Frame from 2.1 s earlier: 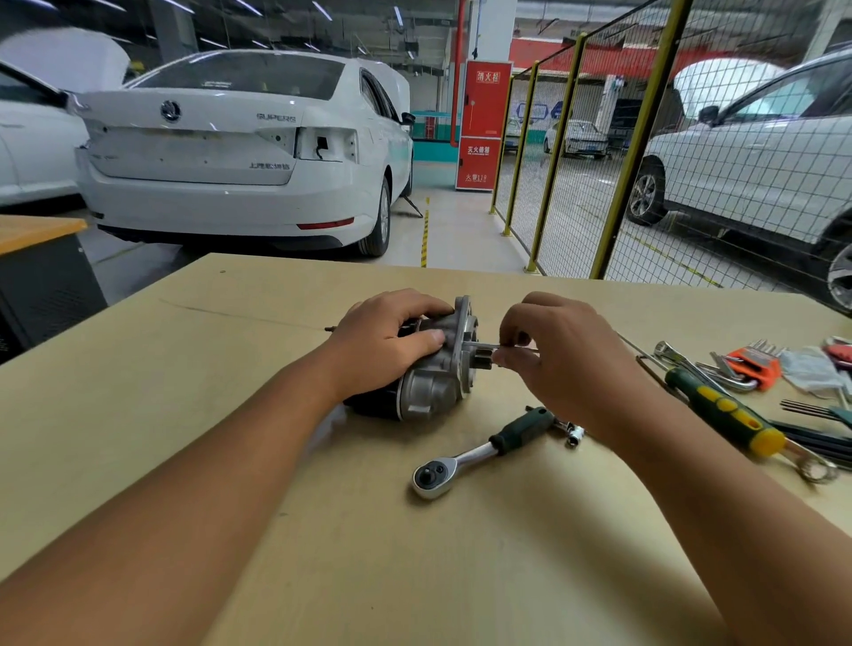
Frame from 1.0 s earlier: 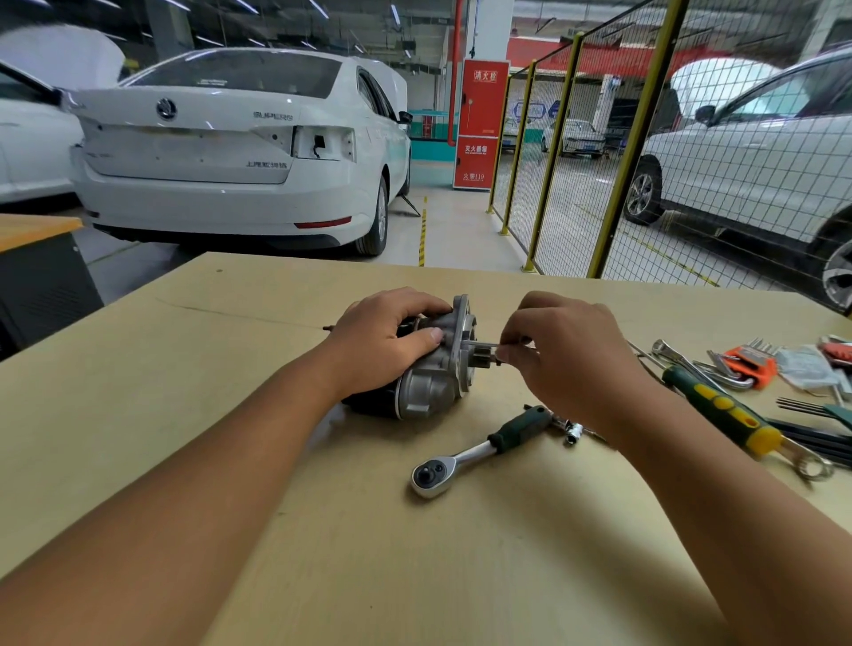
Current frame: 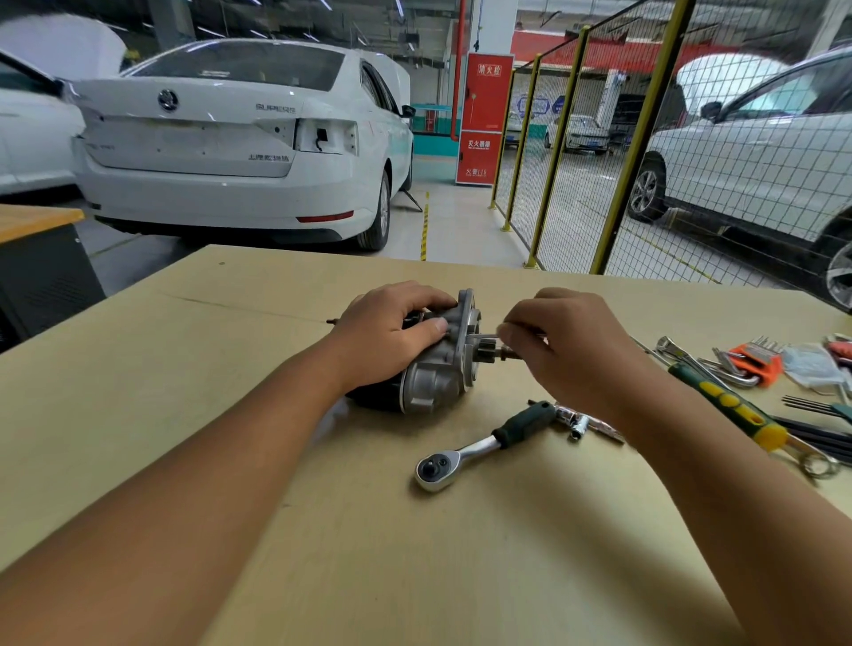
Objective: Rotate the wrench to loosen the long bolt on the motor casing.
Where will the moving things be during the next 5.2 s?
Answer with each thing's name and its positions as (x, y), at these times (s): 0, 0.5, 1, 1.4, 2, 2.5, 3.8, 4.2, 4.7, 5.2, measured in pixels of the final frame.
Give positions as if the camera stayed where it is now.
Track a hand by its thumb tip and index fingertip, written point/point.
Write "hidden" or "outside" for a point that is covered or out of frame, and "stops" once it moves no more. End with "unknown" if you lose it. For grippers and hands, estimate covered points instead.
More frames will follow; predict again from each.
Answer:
thin silver wrench: (494, 337) (511, 342) (503, 340) (496, 337) stops
right hand: (502, 325)/(503, 336) (495, 342)/(503, 339) (504, 335)/(505, 338) (507, 330)/(508, 333) (507, 327)/(507, 336) (499, 329)/(498, 334) (507, 329)/(504, 338) (500, 328)/(499, 336) (491, 335)/(501, 336) (489, 330)/(501, 333)

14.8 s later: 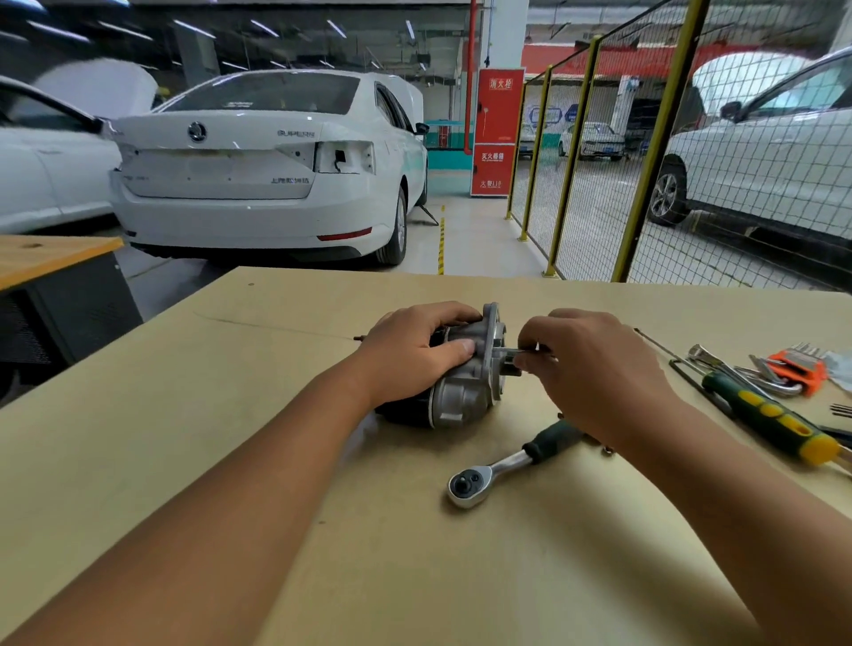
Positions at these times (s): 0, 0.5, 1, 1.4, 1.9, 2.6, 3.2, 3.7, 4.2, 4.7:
right hand: (514, 346)/(516, 346) (516, 343)/(522, 345) (526, 347)/(531, 353) (533, 336)/(528, 344) (519, 345)/(528, 347) (519, 345)/(519, 348) (513, 347)/(520, 349) (516, 352)/(523, 349) (517, 340)/(527, 343) (520, 339)/(523, 347)

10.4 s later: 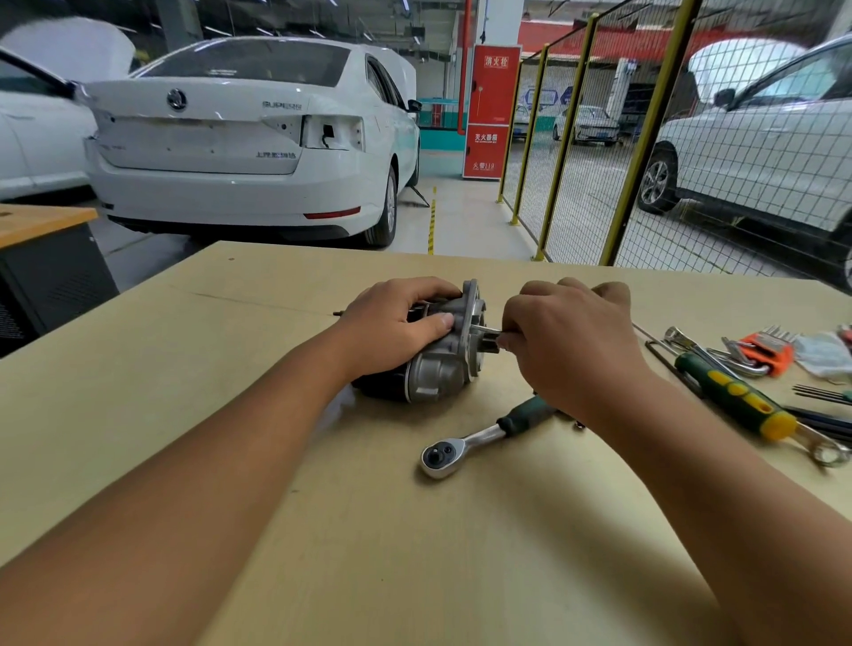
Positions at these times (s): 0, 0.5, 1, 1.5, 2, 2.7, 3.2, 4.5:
right hand: (499, 327)/(511, 330) (503, 319)/(507, 331) (494, 324)/(503, 329) (490, 325)/(500, 320) (489, 322)/(501, 326) (489, 327)/(498, 330) (491, 332)/(503, 327) (484, 324)/(481, 326)

